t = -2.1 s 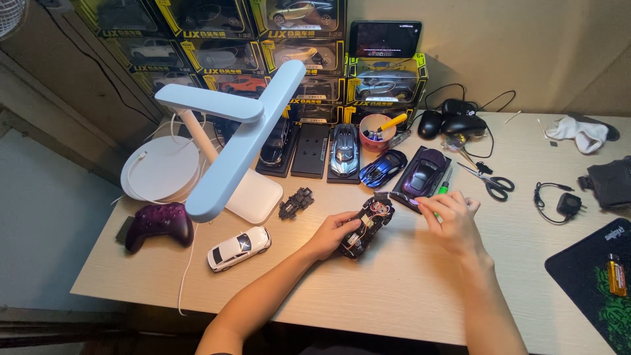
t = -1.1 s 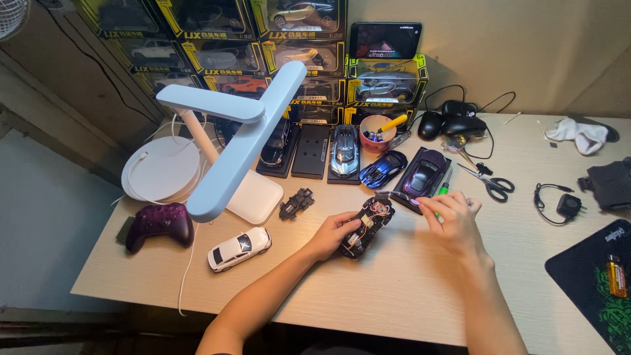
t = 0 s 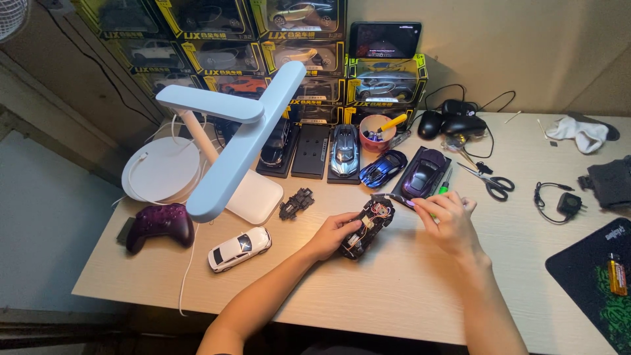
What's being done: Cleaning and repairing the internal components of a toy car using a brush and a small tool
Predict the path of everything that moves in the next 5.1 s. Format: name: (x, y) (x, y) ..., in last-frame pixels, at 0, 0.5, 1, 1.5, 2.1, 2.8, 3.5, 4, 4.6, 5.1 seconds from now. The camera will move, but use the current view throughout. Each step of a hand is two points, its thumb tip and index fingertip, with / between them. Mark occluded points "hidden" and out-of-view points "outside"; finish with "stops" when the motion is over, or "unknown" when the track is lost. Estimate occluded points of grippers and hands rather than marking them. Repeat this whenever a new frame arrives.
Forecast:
purple and black toothbrush: (408, 203) (409, 203) (414, 202) (413, 202) (422, 195) (418, 196) (417, 197) (419, 196) (406, 203) (414, 199)
right hand: (417, 206)/(414, 204) (417, 206)/(413, 204) (422, 205)/(418, 202) (420, 204)/(416, 203) (428, 198)/(425, 197) (425, 200)/(422, 197) (424, 201)/(420, 199) (426, 200)/(422, 199) (414, 205)/(410, 203) (422, 202)/(417, 199)

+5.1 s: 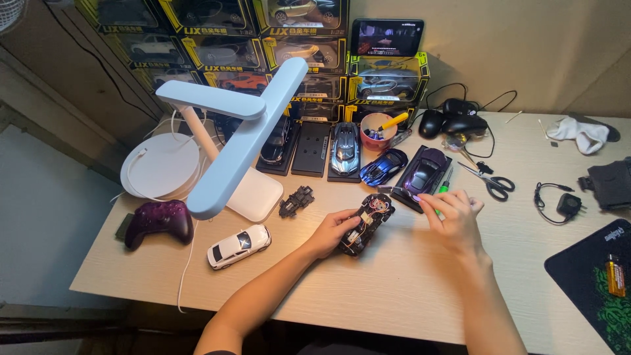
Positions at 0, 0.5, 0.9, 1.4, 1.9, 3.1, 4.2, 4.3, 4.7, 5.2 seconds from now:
black toy car with exposed wiring: (367, 223) (367, 223) (367, 223) (367, 222) (357, 211) stops
purple and black toothbrush: (415, 198) (409, 201) (405, 201) (407, 200) (429, 189) (421, 190) stops
left hand: (364, 222)/(372, 212) (365, 222)/(371, 212) (363, 220)/(369, 211) (362, 218)/(368, 208) (354, 206)/(361, 197) (348, 204)/(359, 197) stops
right hand: (423, 201)/(418, 198) (415, 204)/(411, 201) (411, 204)/(408, 202) (413, 202)/(409, 200) (435, 195)/(432, 188) (426, 197)/(424, 190) (430, 195)/(427, 188) (429, 195)/(427, 188) (426, 196)/(423, 191) (425, 197)/(422, 191)

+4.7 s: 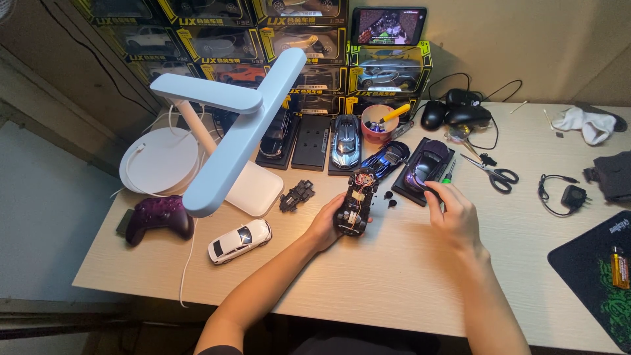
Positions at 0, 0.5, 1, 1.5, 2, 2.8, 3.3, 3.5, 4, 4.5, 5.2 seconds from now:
purple and black toothbrush: (422, 183) (421, 184) (406, 188) (399, 190) (401, 190) (410, 187) (407, 187) (413, 185) stops
right hand: (428, 190)/(425, 184) (427, 191)/(424, 185) (415, 197)/(411, 190) (408, 200)/(402, 195) (411, 199)/(404, 194) (418, 196)/(412, 189) (418, 197)/(413, 190) (421, 194)/(416, 188) stops

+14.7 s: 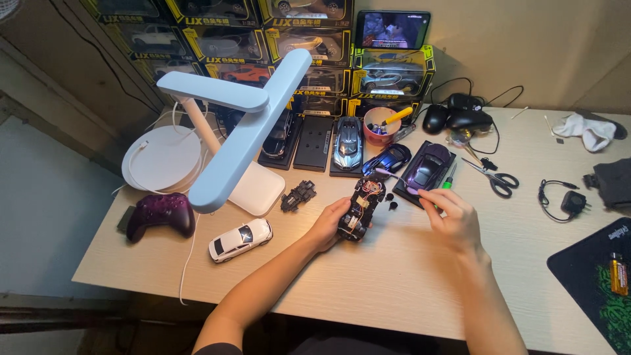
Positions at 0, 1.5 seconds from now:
black toy car with exposed wiring: (362, 209) (425, 246)
purple and black toothbrush: (413, 190) (481, 169)
left hand: (352, 201)/(365, 197) (411, 274)/(410, 229)
right hand: (424, 197)/(419, 193) (477, 183)/(479, 178)

